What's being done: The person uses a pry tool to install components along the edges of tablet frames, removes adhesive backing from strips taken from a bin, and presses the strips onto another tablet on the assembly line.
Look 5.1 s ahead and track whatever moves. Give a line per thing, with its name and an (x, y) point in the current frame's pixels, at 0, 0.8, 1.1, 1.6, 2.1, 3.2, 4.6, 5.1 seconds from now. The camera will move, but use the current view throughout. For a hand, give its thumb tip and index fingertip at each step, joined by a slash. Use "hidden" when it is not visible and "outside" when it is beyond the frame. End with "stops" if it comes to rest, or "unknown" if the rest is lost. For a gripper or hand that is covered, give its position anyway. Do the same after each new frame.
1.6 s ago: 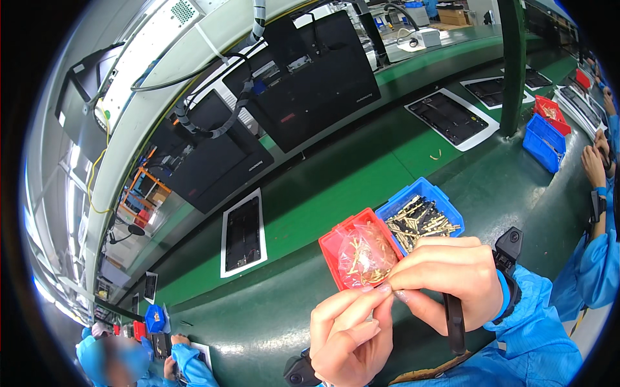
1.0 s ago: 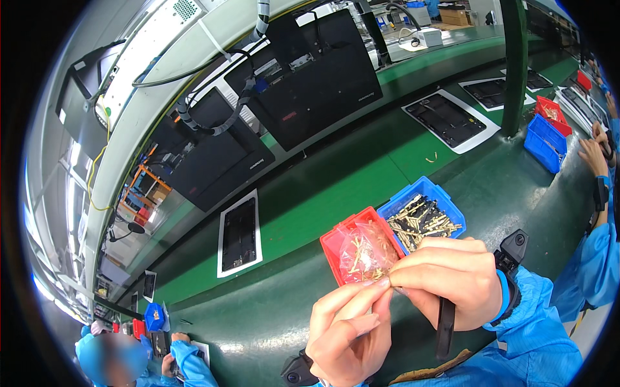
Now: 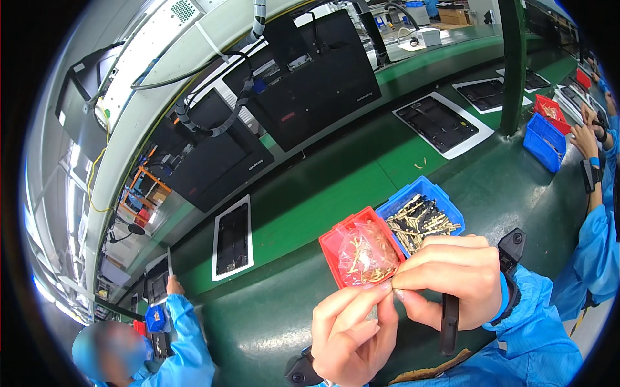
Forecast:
black tweezers (pry tool): (449, 320) (440, 320) (432, 213) (425, 218) (415, 232) (432, 234) (494, 178) (423, 200)
thin flex strip with adhesive backing: (391, 283) (378, 283) (386, 216) (379, 238) (366, 239) (375, 218) (420, 147) (374, 197)
left hand: (384, 294)/(361, 313) (364, 286)/(338, 296) (344, 237)/(329, 228) (365, 242)/(347, 223) (359, 249)/(330, 224) (337, 248)/(305, 242) (347, 285)/(338, 277) (333, 254)/(315, 244)
right hand: (402, 293)/(397, 282) (401, 279)/(392, 273) (407, 216)/(405, 205) (397, 224)/(394, 216) (377, 262)/(378, 252) (392, 246)/(389, 239) (429, 192)/(428, 190) (404, 218)/(404, 217)

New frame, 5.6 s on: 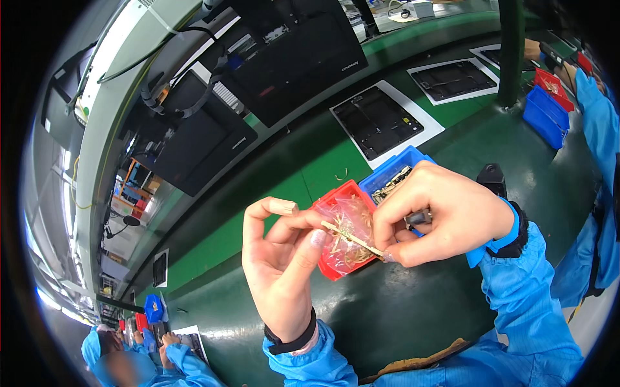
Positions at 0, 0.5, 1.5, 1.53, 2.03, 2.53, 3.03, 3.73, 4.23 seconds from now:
black tweezers (pry tool): (418, 218) (437, 228) (448, 275) (448, 276) (445, 310) (486, 272) (459, 222) (462, 267) (454, 236)
thin flex strip with adhesive backing: (353, 239) (363, 259) (359, 265) (359, 266) (357, 269) (335, 247) (298, 359) (365, 312) (371, 301)
left hand: (314, 232)/(281, 199) (337, 254)/(282, 225) (352, 270)/(292, 255) (352, 270)/(292, 255) (346, 271)/(280, 251) (312, 259)/(258, 230) (259, 336)/(227, 286) (360, 277)/(385, 220) (358, 268)/(393, 219)
right hand: (395, 256)/(391, 253) (371, 249)/(353, 227) (373, 263)/(365, 256) (373, 263)/(365, 257) (385, 265)/(370, 271) (384, 288)/(368, 251) (415, 293)/(410, 263) (401, 319)/(403, 296) (395, 308)/(419, 261)

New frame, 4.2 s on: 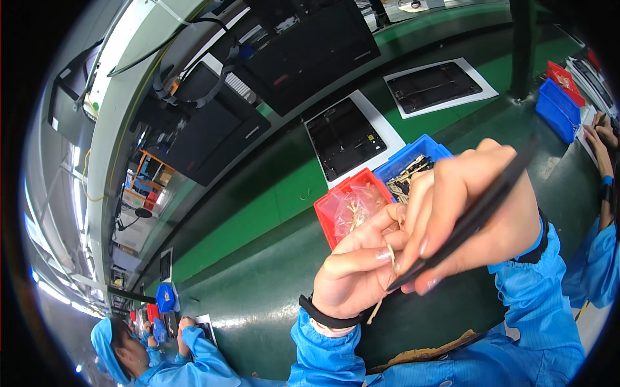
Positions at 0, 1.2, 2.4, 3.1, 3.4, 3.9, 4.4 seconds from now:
black tweezers (pry tool): (470, 224) (499, 129) (494, 127) hidden (597, 213) (440, 281) (414, 292)
thin flex strip with adhesive backing: (387, 288) (476, 149) (470, 146) hidden (569, 299) (421, 325) (407, 329)
black tablet frame with white foam sheet: (434, 86) (434, 86) (425, 85) (502, 245) (427, 303) (419, 302) (419, 302)
left hand: (373, 255)/(407, 208) (374, 125)/(373, 123) (383, 87)/(382, 83) (418, 326)/(403, 269) (390, 359)/(374, 332) (396, 350)/(372, 331) (408, 342)/(372, 326)
right hand: (411, 295)/(436, 248) (488, 134)/(489, 135) (479, 136)/(484, 136) unknown

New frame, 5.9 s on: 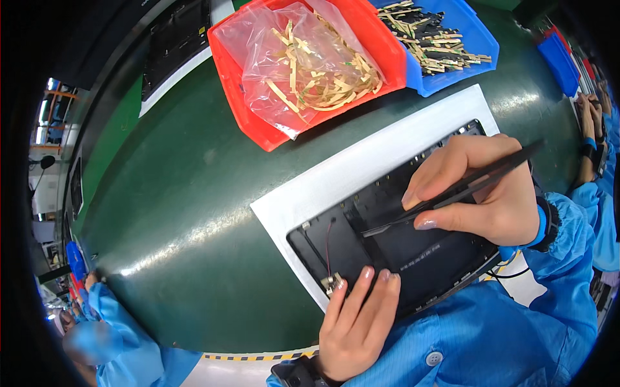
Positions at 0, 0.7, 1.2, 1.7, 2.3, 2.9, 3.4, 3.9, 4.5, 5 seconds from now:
black tweezers (pry tool): (460, 191) (459, 206) (460, 211) (478, 196) (480, 183) (451, 153) (437, 148) (412, 182) (410, 181) (397, 177)
thin flex strip with adhesive backing: (380, 229) (371, 236) (380, 232) (401, 218) (405, 206) (376, 186) (367, 180) (352, 203) (347, 201) (344, 200)
left hand: (386, 303)/(391, 286) (366, 268)/(380, 254) (383, 262)/(391, 252) unknown
right hand: (423, 225)/(433, 201) (414, 243)/(437, 211) (421, 247)/(442, 216) (440, 236)/(460, 199) (447, 221)/(460, 185) (415, 191)/(428, 154) (399, 187)/(415, 150) (373, 213)/(387, 183) (371, 210)/(383, 182) (360, 204)/(371, 178)

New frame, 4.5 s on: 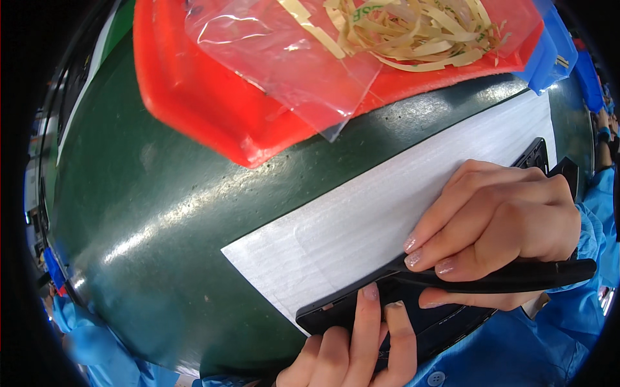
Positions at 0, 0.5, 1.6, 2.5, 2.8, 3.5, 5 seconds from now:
black tweezers (pry tool): (494, 280) (480, 273) (509, 278) (506, 289) (504, 284) (509, 286) (526, 278)
thin flex strip with adhesive backing: (385, 275) (377, 269) (396, 271) (399, 270) (398, 268) (399, 272) (412, 271)
left hand: (361, 317)/(387, 320) (362, 297)/(369, 297) (366, 313)/(372, 313) (389, 296)/(388, 307) (390, 295)/(389, 308) (391, 294)/(396, 314) (377, 309)/(375, 324)
right hand: (422, 299)/(458, 277) (409, 293)/(442, 270) (434, 294)/(474, 278) (424, 296)/(458, 280) (426, 295)/(464, 277) (434, 293)/(459, 276) (444, 290)/(487, 275)

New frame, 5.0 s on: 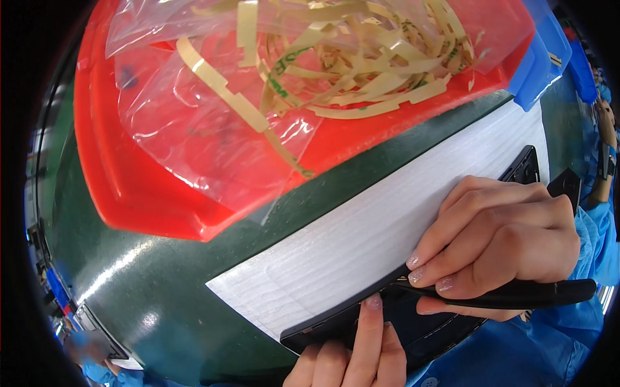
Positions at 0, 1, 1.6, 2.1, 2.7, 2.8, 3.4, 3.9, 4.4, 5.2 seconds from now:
black tweezers (pry tool): (499, 295) (512, 273) (503, 266) (495, 268) (512, 265) (519, 264) (528, 262) (517, 273) (520, 261) (532, 242)
thin flex strip with adhesive backing: (389, 285) (405, 267) (405, 259) (391, 266) (404, 261) (414, 259) (426, 262) (419, 264) (412, 266) (433, 263)
left hand: (360, 319)/(359, 333) (379, 310)/(378, 322) (377, 297)/(378, 296) (377, 316)/(381, 321) (338, 292)/(348, 292) (353, 279)/(363, 272) (390, 267)/(386, 249) (381, 282)/(415, 262) (350, 296)/(348, 269) (372, 281)/(399, 268)
right hand: (418, 305)/(457, 293) (437, 287)/(471, 272) (432, 276)/(469, 264) (426, 281)/(462, 268) (429, 277)/(468, 266) (440, 274)/(480, 264) (449, 274)/(486, 261) (439, 291)/(467, 275) (443, 277)/(476, 263) (457, 263)/(489, 251)

